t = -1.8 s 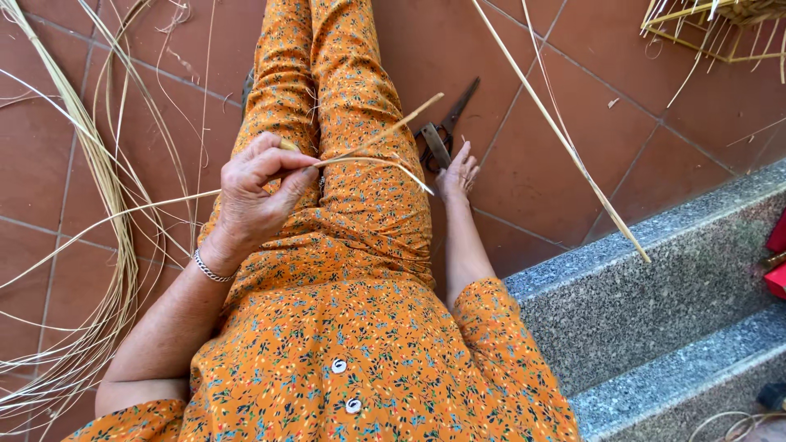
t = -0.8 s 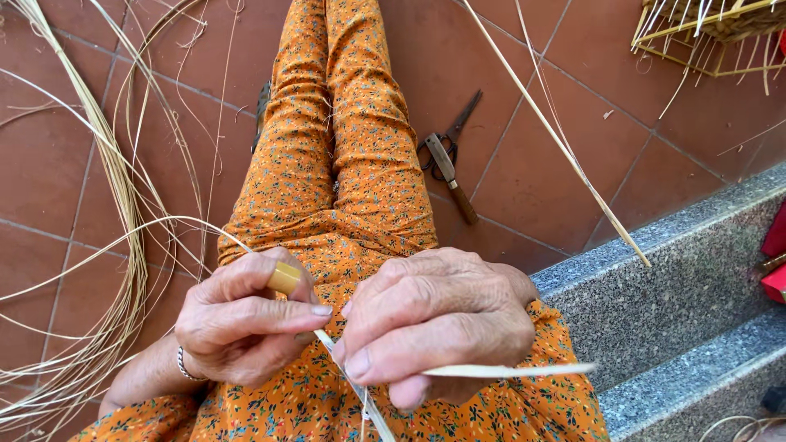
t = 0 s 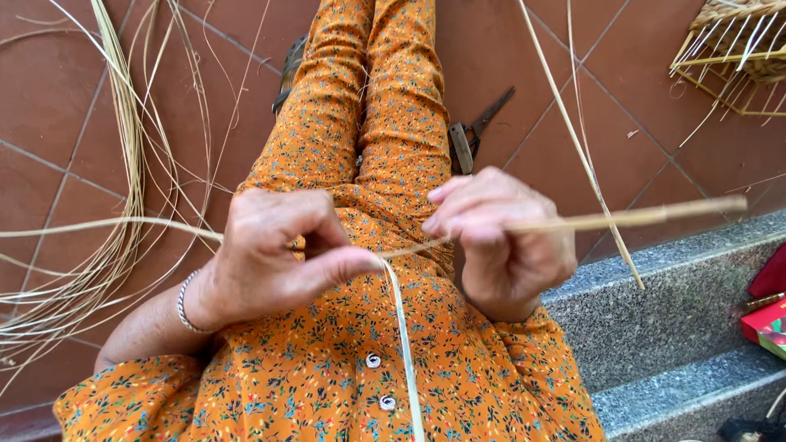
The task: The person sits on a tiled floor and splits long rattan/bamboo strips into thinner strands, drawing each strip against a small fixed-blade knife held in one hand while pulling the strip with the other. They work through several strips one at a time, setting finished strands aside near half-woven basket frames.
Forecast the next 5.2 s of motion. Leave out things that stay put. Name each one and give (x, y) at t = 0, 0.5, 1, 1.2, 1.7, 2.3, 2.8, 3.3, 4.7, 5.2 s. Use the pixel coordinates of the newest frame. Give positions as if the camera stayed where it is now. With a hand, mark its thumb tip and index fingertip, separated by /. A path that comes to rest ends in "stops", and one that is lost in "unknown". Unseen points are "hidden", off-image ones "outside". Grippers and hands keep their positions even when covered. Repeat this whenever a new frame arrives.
long split rattan strip: (381, 255) (349, 182) (325, 151) (320, 142) (348, 94) (367, 75) (335, 64) (304, 53) (370, 63) (375, 96)
left hand: (377, 263)/(337, 252) (341, 188)/(319, 189) (320, 156)/(299, 164) (312, 147)/(293, 154) (346, 97)/(320, 110) (366, 74)/(342, 91) (335, 64)/(320, 78) (309, 49)/(302, 59) (360, 75)/(341, 71) (354, 111)/(341, 102)
right hand: (482, 230)/(467, 222) (545, 107)/(523, 120) (545, 55)/(526, 72) (545, 41)/(527, 60) (387, 94)/(377, 76) (375, 47)/(361, 53) (393, 9)/(382, 13) outside (472, 53)/(427, 36) (452, 72)/(442, 65)

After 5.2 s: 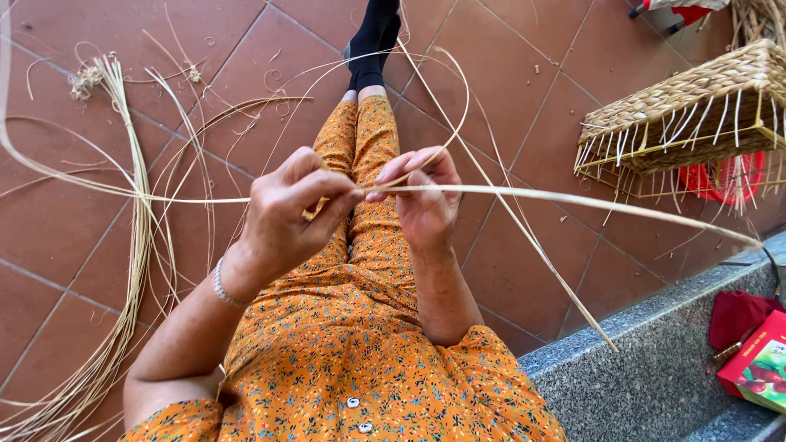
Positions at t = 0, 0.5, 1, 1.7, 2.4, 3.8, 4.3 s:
long split rattan strip: (365, 190) (491, 441) (334, 398) (336, 231) (301, 201) (313, 195) (319, 188)
left hand: (350, 201)/(341, 195) (306, 361)/(305, 337) (302, 357)/(265, 339) (335, 246)/(285, 240) (299, 203)/(288, 199) (313, 197)/(306, 200) (320, 187)/(311, 197)
right hand: (417, 172)/(409, 168) outside (442, 354)/(434, 341) (525, 154)/(512, 152) (485, 116)/(477, 113) (381, 148)/(371, 152) (357, 160)/(343, 162)

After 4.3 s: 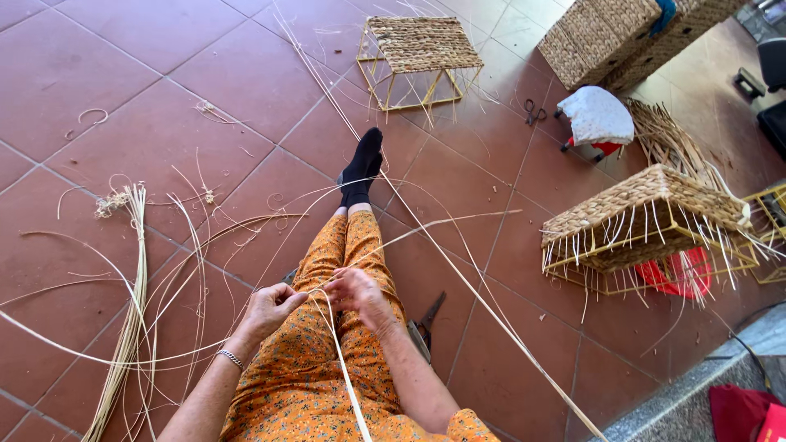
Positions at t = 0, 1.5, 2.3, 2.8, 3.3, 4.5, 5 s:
long split rattan strip: (309, 292) (291, 290) (303, 278) (334, 268) outside (291, 364) (263, 335)
left hand: (311, 292)/(301, 302) (301, 286)/(301, 289) (312, 263)/(310, 270) (331, 271)/(323, 267) outside (270, 380)/(264, 355) (255, 337)/(252, 331)
right hand: (346, 266)/(333, 268) (323, 246)/(318, 260) (306, 253)/(297, 255) (349, 255)/(337, 258) outside (400, 249)/(394, 255) (390, 233)/(387, 237)

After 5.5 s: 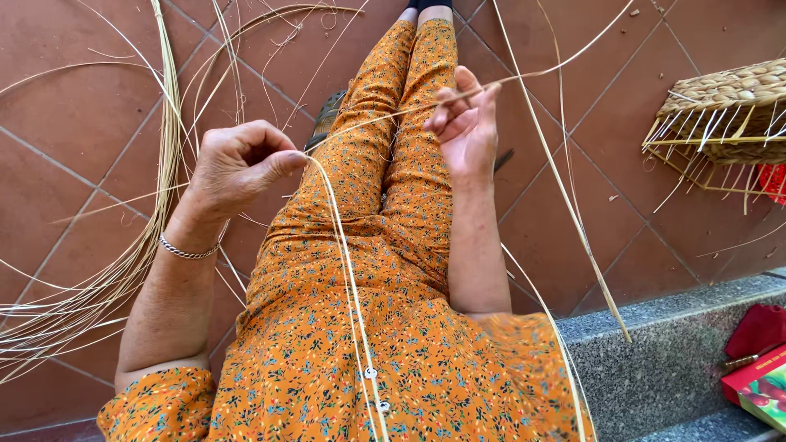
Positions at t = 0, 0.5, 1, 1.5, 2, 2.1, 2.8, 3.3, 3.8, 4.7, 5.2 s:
long split rattan strip: (307, 155) (350, 164) (329, 149) (313, 148) (294, 135) (293, 126) (285, 103) (259, 82) (136, 39) (236, 220) (257, 151)
left hand: (307, 158)/(301, 154) (336, 163)/(315, 165) (329, 146)/(320, 147) (319, 142)/(296, 149) (297, 129)/(281, 136) (296, 122)/(285, 127) (284, 87)/(289, 93) (228, 40)/(235, 41) outside/(117, 11) (215, 236)/(224, 223) (34, 286)/(29, 277)
right hand: (488, 86)/(454, 72) (360, 140)/(349, 144) (381, 86)/(375, 99) (399, 82)/(396, 94) (413, 63)/(411, 74) (414, 62)/(411, 72) (421, 65)/(411, 81) (406, 102)/(403, 117) (440, 108)/(435, 114) (307, 164)/(225, 119) (383, 28)/(367, 17)

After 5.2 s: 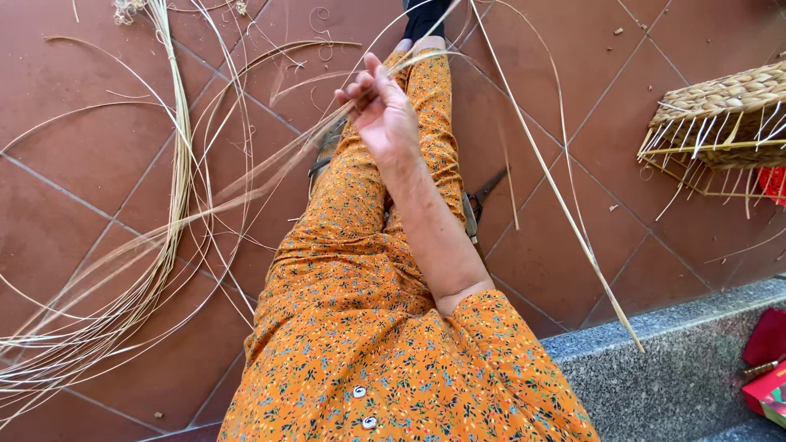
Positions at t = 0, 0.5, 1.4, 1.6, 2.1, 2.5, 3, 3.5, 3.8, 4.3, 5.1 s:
wooden-handled knife: (472, 231) (472, 231) (472, 231) (472, 231) (472, 231) (472, 231) (472, 231) (473, 230) (479, 245) (522, 229) (418, 233)
long split rattan strip: (264, 178) (275, 215) (272, 195) (308, 185) (284, 221) (315, 194) (357, 175) (360, 189) (376, 191) (375, 199) (359, 229)
left hand: (51, 318)/(47, 309) (84, 263)/(61, 242) (272, 187)/(278, 193) (302, 165)/(307, 174) (283, 210)/(287, 213) (318, 196)/(325, 195) (362, 178)/(364, 171) (357, 191)/(362, 191) (372, 195)/(375, 195) (372, 202)/(378, 201) (349, 236)/(352, 234)
right hand: (380, 59)/(364, 50) (365, 117)/(352, 103) (354, 150)/(338, 139) (320, 165)/(314, 144) (385, 130)/(363, 119) (397, 135)/(388, 114) (489, 174)/(481, 173) (450, 227)/(474, 215) (456, 226)/(466, 224) (501, 216)/(498, 209) (406, 227)/(403, 209)

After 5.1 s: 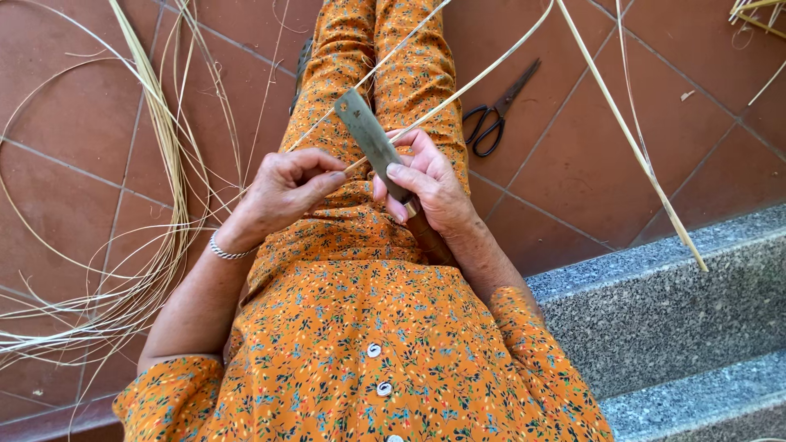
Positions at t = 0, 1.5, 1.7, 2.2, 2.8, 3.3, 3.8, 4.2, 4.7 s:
wooden-handled knife: (393, 176) (480, 135) (486, 128) (571, 110) (387, 165) (533, 87) (381, 182) (403, 156) (449, 128)
long split rattan strip: (346, 171) (323, 154) (317, 148) (262, 135) (355, 136) (305, 174) (362, 154) (341, 175) (319, 179)
left hand: (338, 179)/(343, 177) (155, 218)/(166, 205) (141, 213)/(149, 205) (99, 188)/(107, 184) (339, 143)/(349, 141) (300, 186)/(316, 186) (352, 172)/(363, 163) (329, 189)/(339, 182) (269, 220)/(282, 208)
right hand: (397, 163)/(393, 141) (481, 114)/(487, 100) (494, 109)/(499, 93) (595, 84)/(600, 75) (385, 144)/(370, 122) (544, 60)/(532, 13) (378, 168)/(369, 151) (403, 143)/(402, 130) (446, 110)/(448, 98)

